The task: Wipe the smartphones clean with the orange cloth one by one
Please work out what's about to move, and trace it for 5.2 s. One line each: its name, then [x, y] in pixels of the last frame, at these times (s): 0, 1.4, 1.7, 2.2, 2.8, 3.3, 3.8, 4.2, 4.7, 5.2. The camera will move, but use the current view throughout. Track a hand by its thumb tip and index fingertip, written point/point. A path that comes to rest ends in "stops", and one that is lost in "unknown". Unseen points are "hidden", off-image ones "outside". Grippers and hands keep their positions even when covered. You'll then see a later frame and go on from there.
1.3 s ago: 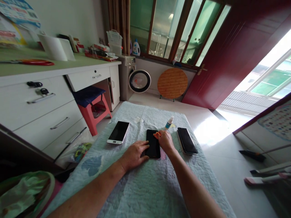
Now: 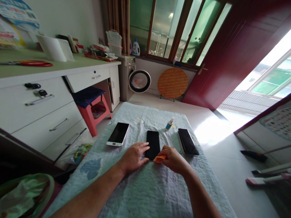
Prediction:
black smartphone: [153, 145] [152, 144] [152, 143] [146, 141] [146, 140] [150, 142] [149, 142] [151, 143] [154, 150] [155, 150]
orange cloth: [160, 159] [166, 149] [166, 148] [160, 151] [157, 153] [158, 151] [160, 150] [163, 148] stops
left hand: [147, 160]/[150, 149] [151, 162]/[151, 149] [151, 159]/[150, 149] [152, 154]/[150, 142] [146, 147]/[148, 141] [146, 146]/[150, 141] [143, 144]/[144, 138] [145, 147]/[147, 141] [149, 155]/[149, 146] [153, 167]/[153, 148]
right hand: [162, 160]/[157, 161] [166, 148]/[163, 147] [166, 148]/[163, 145] [160, 151]/[155, 145] [156, 153]/[155, 151] [157, 151]/[156, 148] [159, 150]/[157, 147] [163, 148]/[161, 147] [163, 148]/[162, 148] [162, 149]/[162, 149]

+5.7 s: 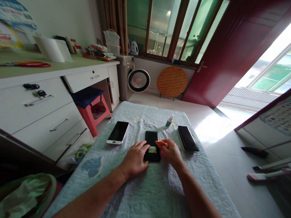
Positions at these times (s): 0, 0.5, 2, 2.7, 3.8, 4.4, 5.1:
orange cloth: [161, 144] [159, 146] [151, 155] [147, 158] [157, 145] [156, 157] [148, 156]
right hand: [160, 144]/[159, 146] [159, 146]/[158, 148] [154, 156]/[146, 156] [144, 159]/[141, 161] [156, 145]/[155, 146] [156, 156]/[154, 159] [147, 156]/[143, 158]

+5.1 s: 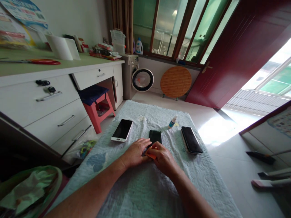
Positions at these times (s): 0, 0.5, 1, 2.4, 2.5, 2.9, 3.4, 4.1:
orange cloth: [151, 155] [152, 151] [153, 144] [151, 135] [151, 137] [151, 132] [157, 140] [160, 134]
right hand: [151, 154]/[146, 156] [151, 152]/[147, 152] [151, 143]/[149, 146] [150, 134]/[147, 136] [150, 137]/[147, 139] [151, 132]/[148, 133] [156, 139]/[154, 142] [161, 135]/[157, 133]

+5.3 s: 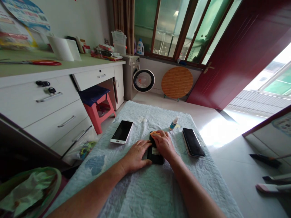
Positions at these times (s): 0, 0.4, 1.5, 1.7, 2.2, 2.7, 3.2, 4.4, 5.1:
orange cloth: [154, 133] [160, 135] [162, 146] [162, 152] [162, 136] [161, 144] [161, 160] [159, 155] [153, 153]
right hand: [155, 137]/[151, 136] [163, 139]/[158, 137] [165, 146]/[159, 145] [165, 152]/[159, 155] [163, 139]/[158, 135] [163, 145]/[161, 149] [163, 161]/[164, 166] [158, 155]/[157, 160] [155, 154]/[149, 156]

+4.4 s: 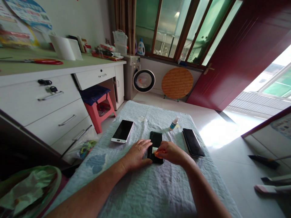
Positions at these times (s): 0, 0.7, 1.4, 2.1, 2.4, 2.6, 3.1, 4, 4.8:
orange cloth: [159, 154] [153, 152] [155, 145] [160, 144] [159, 147] [160, 139] [161, 135] [158, 132] [151, 130]
right hand: [158, 154]/[157, 159] [155, 154]/[149, 156] [155, 148]/[152, 149] [161, 144]/[156, 144] [161, 146]/[158, 149] [161, 140]/[157, 139] [162, 136]/[158, 133] [160, 132]/[158, 134] [152, 130]/[150, 133]

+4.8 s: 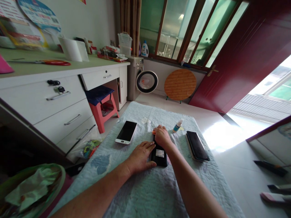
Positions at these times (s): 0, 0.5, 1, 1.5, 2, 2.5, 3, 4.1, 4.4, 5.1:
orange cloth: [155, 132] [164, 134] [167, 139] [170, 158] [170, 161] [168, 140] [170, 154] [166, 142] [167, 141] [169, 139]
right hand: [156, 132]/[154, 135] [166, 135]/[164, 136] [169, 141]/[167, 144] [171, 158]/[173, 165] [173, 163]/[173, 167] [169, 139]/[167, 141] [170, 155]/[172, 163] [166, 142]/[163, 144] [160, 146]/[155, 146] [171, 140]/[167, 138]

